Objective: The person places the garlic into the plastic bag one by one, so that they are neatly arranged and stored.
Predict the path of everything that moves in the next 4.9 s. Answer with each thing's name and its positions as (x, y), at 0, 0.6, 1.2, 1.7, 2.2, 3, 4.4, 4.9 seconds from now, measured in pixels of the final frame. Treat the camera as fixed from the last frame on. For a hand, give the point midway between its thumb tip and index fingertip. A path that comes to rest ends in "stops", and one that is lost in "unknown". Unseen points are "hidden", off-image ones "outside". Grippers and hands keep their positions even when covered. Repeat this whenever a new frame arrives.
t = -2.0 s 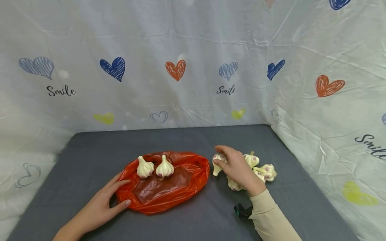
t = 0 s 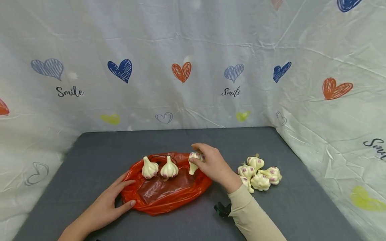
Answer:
white garlic bulb: (195, 161) (187, 165) (185, 167) (184, 169) stops
right hand: (188, 154) (180, 158) (178, 161) (176, 162) (176, 162) (178, 162) (224, 140) (241, 140)

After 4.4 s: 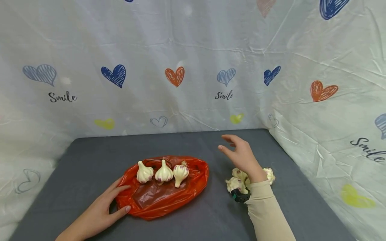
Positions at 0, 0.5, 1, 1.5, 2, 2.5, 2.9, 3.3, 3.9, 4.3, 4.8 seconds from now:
white garlic bulb: (249, 164) (249, 164) (249, 164) (249, 164) (249, 164) (249, 164) (249, 164) (250, 162) (250, 156) (249, 154) (244, 153)
right hand: (218, 142) (234, 142) (244, 147) (246, 154) (245, 158) (245, 159) (245, 159) (246, 157) (248, 151) (247, 149) (241, 148)

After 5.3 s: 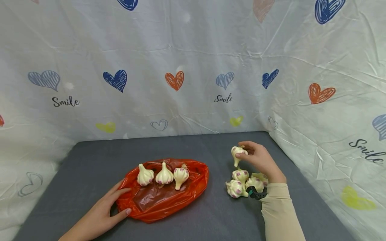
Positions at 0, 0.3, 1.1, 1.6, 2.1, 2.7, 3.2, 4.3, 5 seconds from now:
white garlic bulb: (238, 154) (234, 154) (225, 154) (218, 155) (213, 156) (204, 160) (197, 164) (191, 170) (190, 172)
right hand: (236, 150) (232, 150) (222, 150) (215, 152) (210, 153) (200, 157) (193, 161) (186, 167) (184, 170)

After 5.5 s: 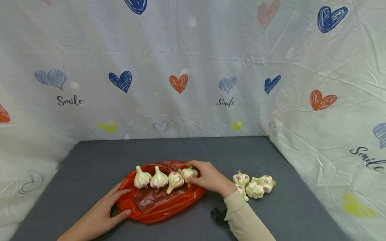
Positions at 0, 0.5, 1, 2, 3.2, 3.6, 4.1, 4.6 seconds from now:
right hand: (183, 173) (184, 172) (185, 170) (192, 163) (215, 156) (216, 156) (220, 159) (229, 166)

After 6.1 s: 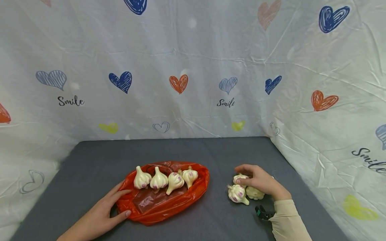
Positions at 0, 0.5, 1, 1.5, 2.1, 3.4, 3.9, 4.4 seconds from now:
white garlic bulb: (241, 180) (240, 179) (240, 178) (238, 175) (234, 172) (214, 164) (203, 164) (188, 163)
right hand: (234, 175) (234, 173) (234, 172) (233, 170) (229, 167) (210, 159) (199, 160) (183, 160)

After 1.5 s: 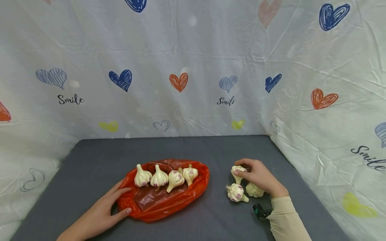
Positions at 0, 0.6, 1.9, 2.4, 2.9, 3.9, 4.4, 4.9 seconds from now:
white garlic bulb: (238, 173) (234, 170) (214, 162) (203, 162) (188, 162) (161, 168) (150, 179) (140, 187)
right hand: (233, 168) (229, 166) (210, 158) (199, 158) (184, 158) (155, 167) (143, 176) (134, 185)

